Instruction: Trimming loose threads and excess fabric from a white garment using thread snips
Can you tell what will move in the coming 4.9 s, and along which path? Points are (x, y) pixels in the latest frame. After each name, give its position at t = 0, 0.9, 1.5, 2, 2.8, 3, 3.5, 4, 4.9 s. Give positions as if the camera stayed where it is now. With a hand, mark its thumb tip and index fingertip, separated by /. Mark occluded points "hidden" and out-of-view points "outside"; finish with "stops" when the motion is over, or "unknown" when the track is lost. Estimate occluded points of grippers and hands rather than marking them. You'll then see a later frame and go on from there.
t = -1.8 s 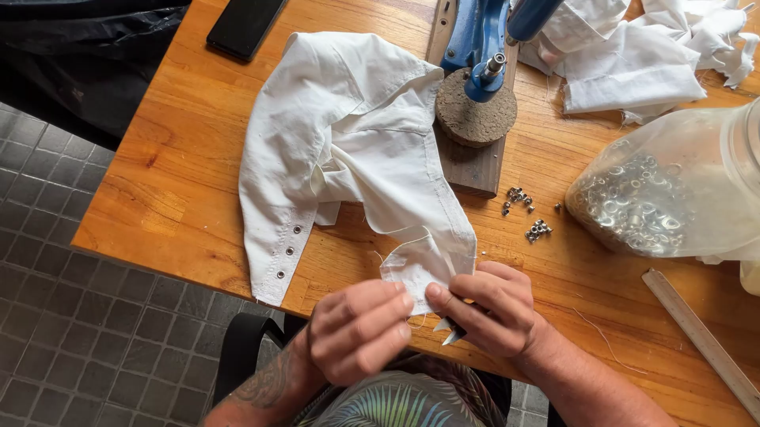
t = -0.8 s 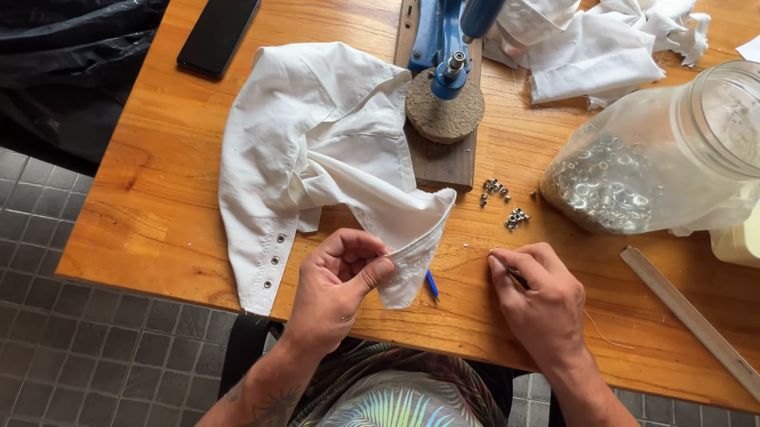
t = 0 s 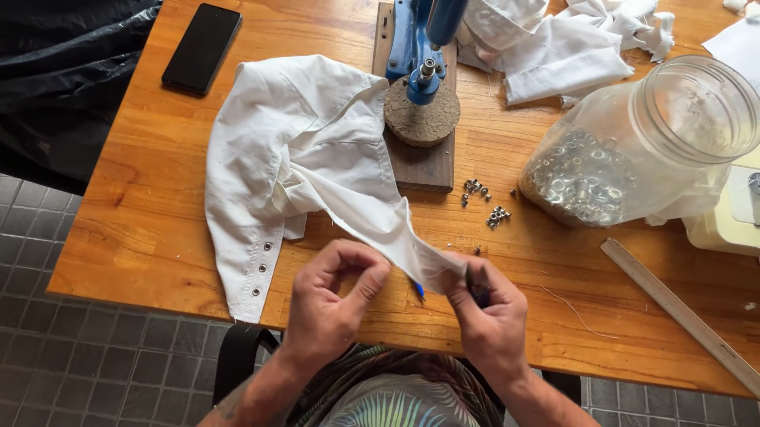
thread snips: (475, 288) (470, 261) (468, 269) (451, 255) (480, 247) (482, 253) (479, 257) (459, 274) (442, 257)
left hand: (386, 270)/(380, 268) (427, 257)/(432, 242) (424, 254)/(418, 254) (425, 252)/(421, 254) (397, 230)/(396, 231) (363, 226)/(360, 222) (425, 280)/(419, 231) (405, 272)/(420, 242) (405, 270)/(421, 234)
right hand: (446, 277)/(440, 261) (443, 262)/(445, 268) (460, 281)/(460, 256) (450, 267)/(452, 243) (450, 246)/(455, 258) (456, 254)/(461, 260) (461, 261)/(469, 278) (446, 280)/(450, 254) (432, 262)/(435, 248)

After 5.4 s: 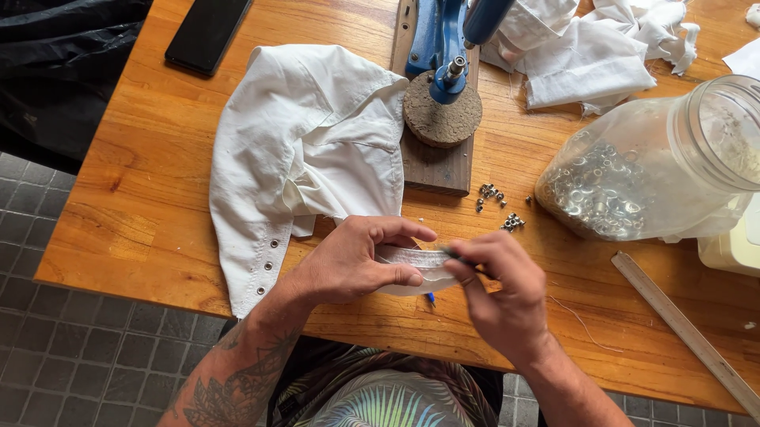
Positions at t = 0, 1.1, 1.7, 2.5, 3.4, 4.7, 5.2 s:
white garment with eyelets: (312, 158) (324, 167) (319, 172) stops
thread snips: (468, 262) (484, 346) (481, 294) (464, 300) (447, 284) (442, 282) (439, 278)
left hand: (415, 280)/(434, 240) (420, 296)/(426, 300) (433, 295)/(429, 293) (427, 267)/(427, 265) (426, 271)/(427, 269) (422, 267)/(423, 261) (420, 268)/(423, 263)
right hand: (449, 263)/(455, 250) (460, 321)/(460, 309) (455, 288)/(459, 282) (449, 304)/(462, 277) (438, 290)/(448, 276) (442, 291)/(446, 305) (448, 282)/(438, 300)

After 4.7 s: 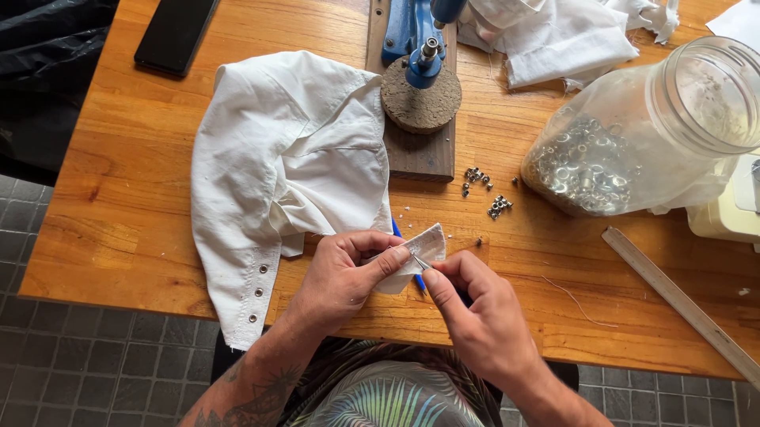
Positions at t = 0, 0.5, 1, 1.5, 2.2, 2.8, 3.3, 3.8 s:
right hand: (428, 276)/(433, 291) (434, 267)/(426, 286) (429, 266)/(424, 282) (421, 270)/(422, 281) (419, 277)/(430, 270) (417, 270)/(428, 275) (417, 270)/(428, 261) (415, 267)/(426, 267)

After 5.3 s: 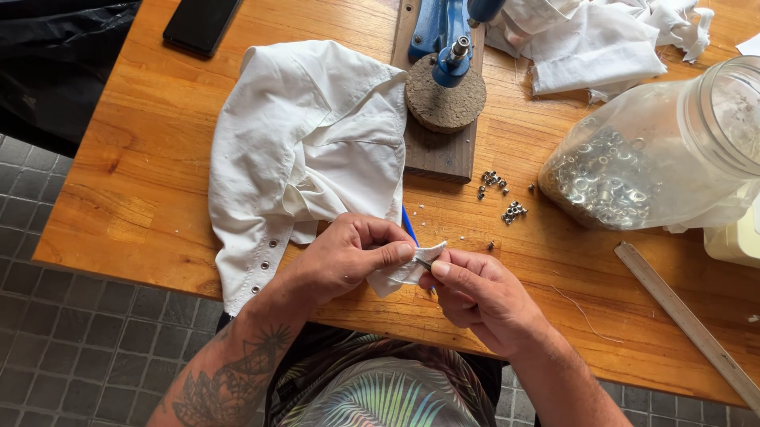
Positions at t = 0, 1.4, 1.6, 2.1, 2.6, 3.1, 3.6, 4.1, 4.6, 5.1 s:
white garment with eyelets: (310, 154) (321, 162) (325, 165) (328, 171) stops
thread snips: (427, 266) (432, 262) (433, 263) (439, 263) (435, 260) (448, 262) (448, 264) (454, 267) (443, 259) (437, 258)
left hand: (414, 250)/(414, 262) (403, 239)/(408, 239) (401, 238)/(407, 242) (403, 239)/(409, 244) (403, 238)/(409, 244) (405, 238)/(413, 238) (412, 243)/(416, 241) (412, 243)/(413, 234) stops
right hand: (438, 265)/(428, 287) (421, 265)/(431, 258) (423, 265)/(431, 253) (425, 264)/(432, 254) (422, 263)/(432, 249) (431, 262)/(440, 246) (431, 269)/(442, 259) (439, 264)/(441, 270) (432, 265)/(447, 252) (427, 263)/(436, 256)

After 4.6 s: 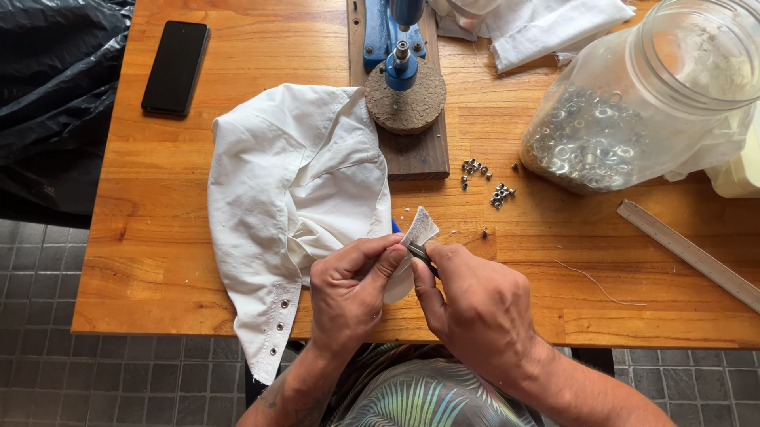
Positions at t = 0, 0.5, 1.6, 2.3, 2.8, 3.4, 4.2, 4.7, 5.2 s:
thread snips: (425, 259) (420, 259) (421, 307) (426, 271) (423, 272) (426, 283) (436, 284) (435, 283) (449, 275)
left hand: (401, 251)/(401, 238) (395, 252)/(397, 240) (405, 270)/(402, 252) (412, 271)/(400, 243) (411, 275)/(402, 247) (402, 268)/(406, 255) (404, 266)/(412, 257) (408, 270)/(416, 260) (403, 260)/(411, 249)
right hand: (415, 267)/(427, 251) (411, 266)/(419, 257) (432, 295)/(416, 272) (422, 281)/(423, 255) (418, 280)/(423, 256) (422, 288)/(422, 269) (433, 295)/(432, 272) (431, 292)/(426, 271) (440, 287)/(438, 260)

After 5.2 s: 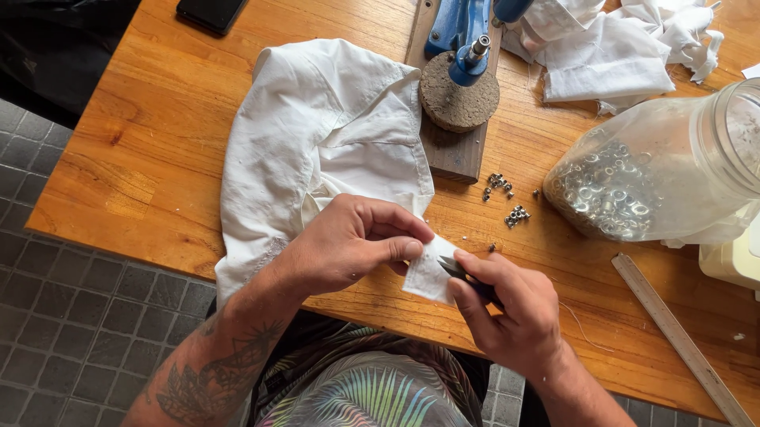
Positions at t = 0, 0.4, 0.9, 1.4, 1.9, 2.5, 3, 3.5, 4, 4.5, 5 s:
thread snips: (468, 278) (455, 273) (457, 276) (469, 275) (450, 269) (451, 268) (456, 269) (455, 277) (449, 271) stops
left hand: (423, 251)/(432, 242) (423, 256)/(426, 234) (426, 255)/(429, 235) (427, 256)/(428, 237) (425, 257)/(418, 237) (423, 262)/(415, 240) (424, 261)/(418, 240) (420, 271)/(421, 251) (422, 272)/(424, 255) stops
right hand: (455, 286)/(462, 260) (444, 277)/(453, 256) (445, 278)/(453, 260) (454, 278)/(464, 255) (440, 274)/(455, 252) (441, 274)/(453, 257) (447, 276)/(460, 257) (450, 288)/(459, 259) stops

